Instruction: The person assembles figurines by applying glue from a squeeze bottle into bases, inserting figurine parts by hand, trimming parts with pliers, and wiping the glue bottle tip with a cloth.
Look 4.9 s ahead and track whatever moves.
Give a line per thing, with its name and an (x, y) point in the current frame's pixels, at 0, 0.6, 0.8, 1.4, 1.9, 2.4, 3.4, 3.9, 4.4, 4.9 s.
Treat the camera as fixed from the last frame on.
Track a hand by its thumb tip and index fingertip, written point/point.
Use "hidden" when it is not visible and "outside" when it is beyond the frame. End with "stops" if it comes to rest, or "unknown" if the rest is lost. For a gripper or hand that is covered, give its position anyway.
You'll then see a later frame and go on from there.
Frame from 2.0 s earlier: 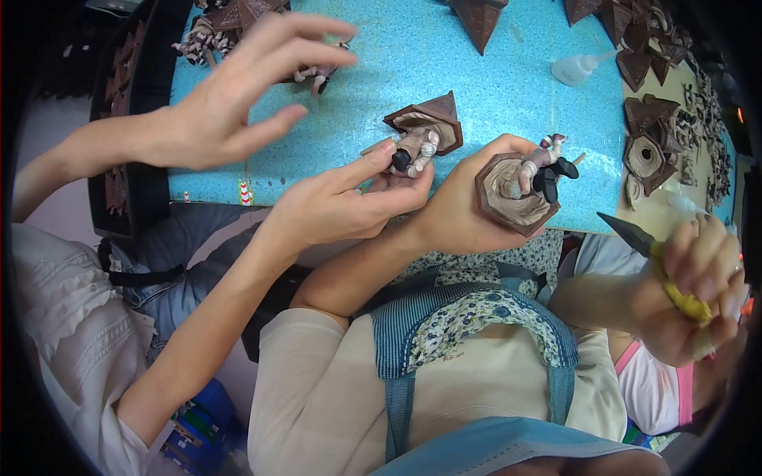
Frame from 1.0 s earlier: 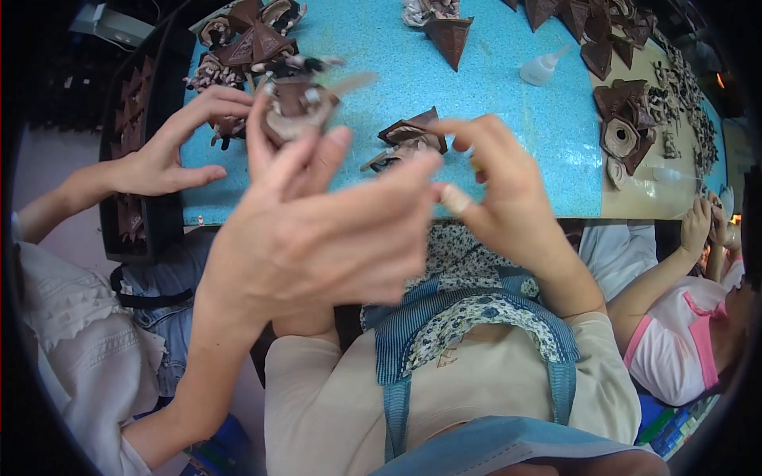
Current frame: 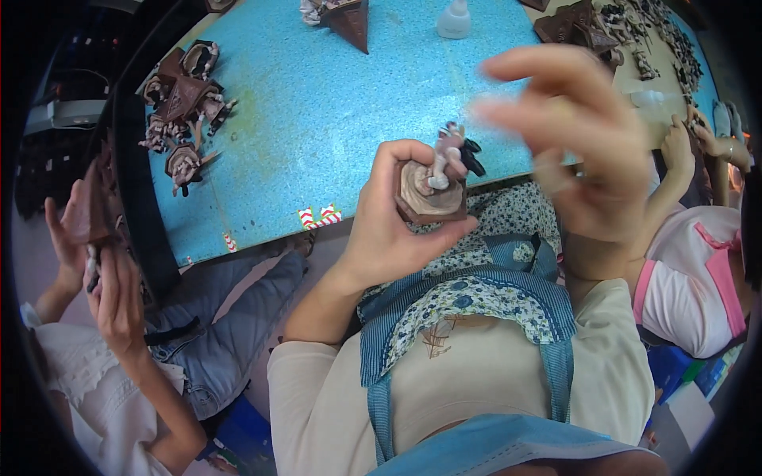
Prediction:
figurine with brown pyramid head: (437, 181) (444, 201) (445, 204) (450, 189) (450, 191) (444, 198) (451, 201) (453, 206) (446, 186) (453, 224)
yellow-handled pliers: (574, 167) (587, 199) (561, 200) (498, 201) (472, 196) (453, 211) (453, 213) (452, 217) (442, 189) outside
left hand: (476, 231)/(445, 164) (477, 265)/(454, 156) (487, 258)/(460, 164) (491, 224)/(449, 151) (483, 232)/(462, 152) (476, 229)/(461, 170) (477, 231)/(465, 173) (476, 234)/(463, 171) (477, 217)/(456, 152) (478, 267)/(477, 193)
right hand: (544, 162)/(520, 145) (539, 243)/(535, 169) (472, 220)/(453, 161) (706, 236)/(627, 268) (684, 202)/(594, 253) (632, 272)/(564, 284) (628, 296)/(557, 293) (627, 306)/(554, 307) (646, 263)/(566, 255) (488, 228)/(450, 183)

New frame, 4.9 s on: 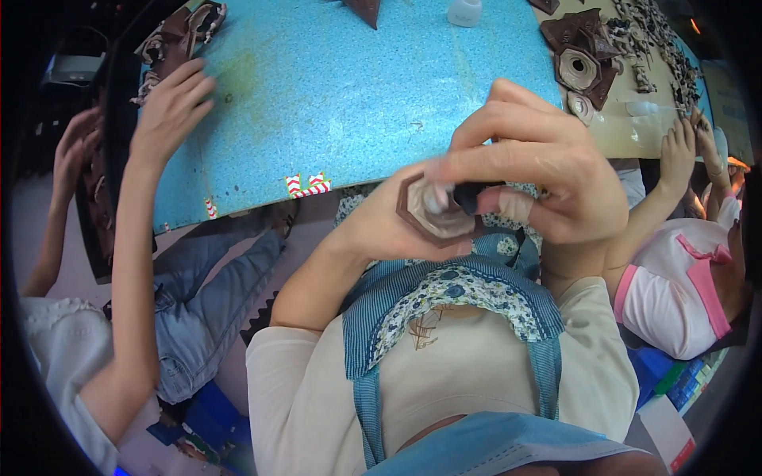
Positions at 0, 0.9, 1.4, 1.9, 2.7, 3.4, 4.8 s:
figurine with brown pyramid head: (441, 203) (203, 62) stops
translucent glue squeeze bottle: (464, 11) (464, 11) (464, 11) (464, 11) (498, 72) (496, 87) (583, 119)
crumpled white cloth: hidden outside outside outside outside hidden (477, 108)
left hand: (465, 244)/(470, 170) (401, 129)/(368, 77) (403, 134)/(377, 97) (406, 123)/(380, 81) outside (283, 21)/outside (434, 71)/(412, 79)

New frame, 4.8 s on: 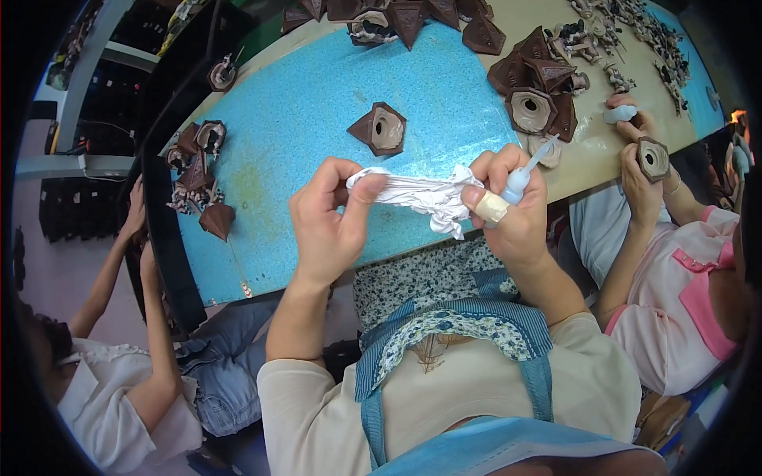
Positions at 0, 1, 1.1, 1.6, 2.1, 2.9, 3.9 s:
translucent glue squeeze bottle: (518, 182) (484, 171) (483, 173) (472, 149) (470, 165) (462, 164) (485, 160)
crumpled white cloth: (423, 196) (390, 192) (388, 193) (451, 47) stops
brown pyramid base with beige socket: (380, 129) (380, 129) (380, 129) (380, 129) (381, 163) hidden (395, 200)
left hand: (377, 178)/(365, 186) (339, 173)/(354, 188) (337, 173)/(354, 189) (324, 67)/(316, 56) (416, 184)/(376, 132) (438, 210)/(405, 138) (425, 221)/(390, 167)
right hand: (473, 192)/(500, 186) (447, 203)/(466, 184) (448, 200)/(467, 182) (454, 173)/(464, 139) (457, 185)/(448, 148) (449, 183)/(458, 132) (495, 162)/(485, 130)

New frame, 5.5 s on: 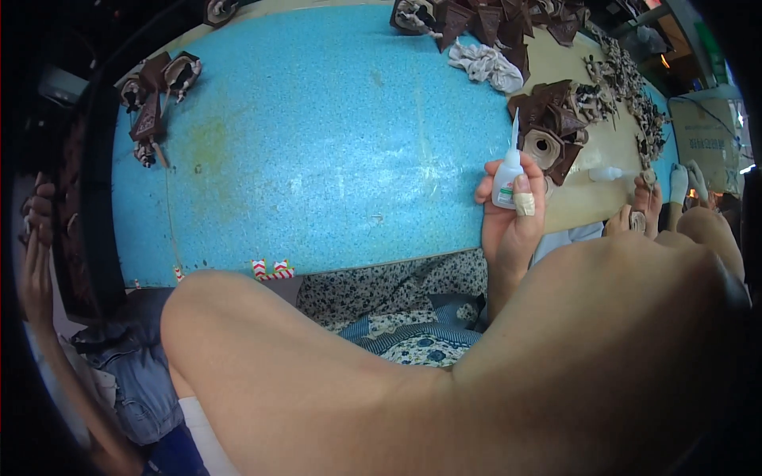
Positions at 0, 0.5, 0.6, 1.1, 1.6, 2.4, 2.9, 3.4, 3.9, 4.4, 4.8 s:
translucent glue squeeze bottle: (508, 178) (504, 181) (507, 181) (502, 179) (507, 176) (503, 175) (509, 220) (487, 241) stops
brown pyramid base with beige socket: hidden hidden hidden (417, 155) (408, 169) (392, 189) (397, 216) (403, 232) stops
left hand: (575, 193)/(555, 118) (546, 170)/(512, 72) (539, 183)/(504, 83) (451, 180)/(425, 135) (438, 200)/(407, 138) (425, 214)/(392, 153) (426, 268)/(410, 180) (430, 280)/(413, 200) stops
right hand: (524, 177)/(517, 153) (521, 181)/(513, 157) (522, 180)/(514, 158) (519, 176)/(512, 153) (520, 174)/(513, 154) (509, 176)/(504, 151) (510, 234)/(520, 194) (476, 264)/(501, 217) (470, 260)/(495, 219) stops

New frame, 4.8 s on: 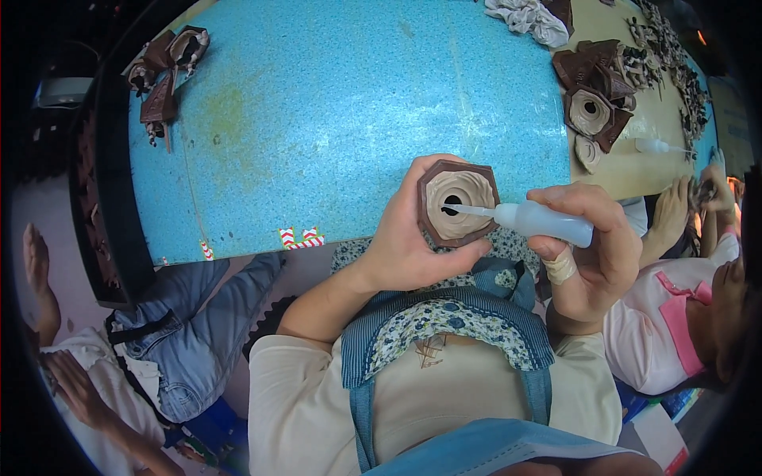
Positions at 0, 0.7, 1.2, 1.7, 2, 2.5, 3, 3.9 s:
translucent glue squeeze bottle: (543, 221) (544, 220) (558, 178) (567, 144) (526, 123) (500, 177) (532, 186) (463, 72)
brown pyramid base with beige socket: (457, 203) (458, 201) (460, 200) (408, 169) (377, 146) (383, 161) (382, 170) (364, 184)
left hand: (483, 251)/(461, 163) (483, 249)/(462, 163) (488, 248)/(462, 164) (437, 212)/(401, 125) (398, 189)/(354, 98) (403, 183)/(363, 138) (413, 185)/(351, 161) (435, 190)/(328, 167)

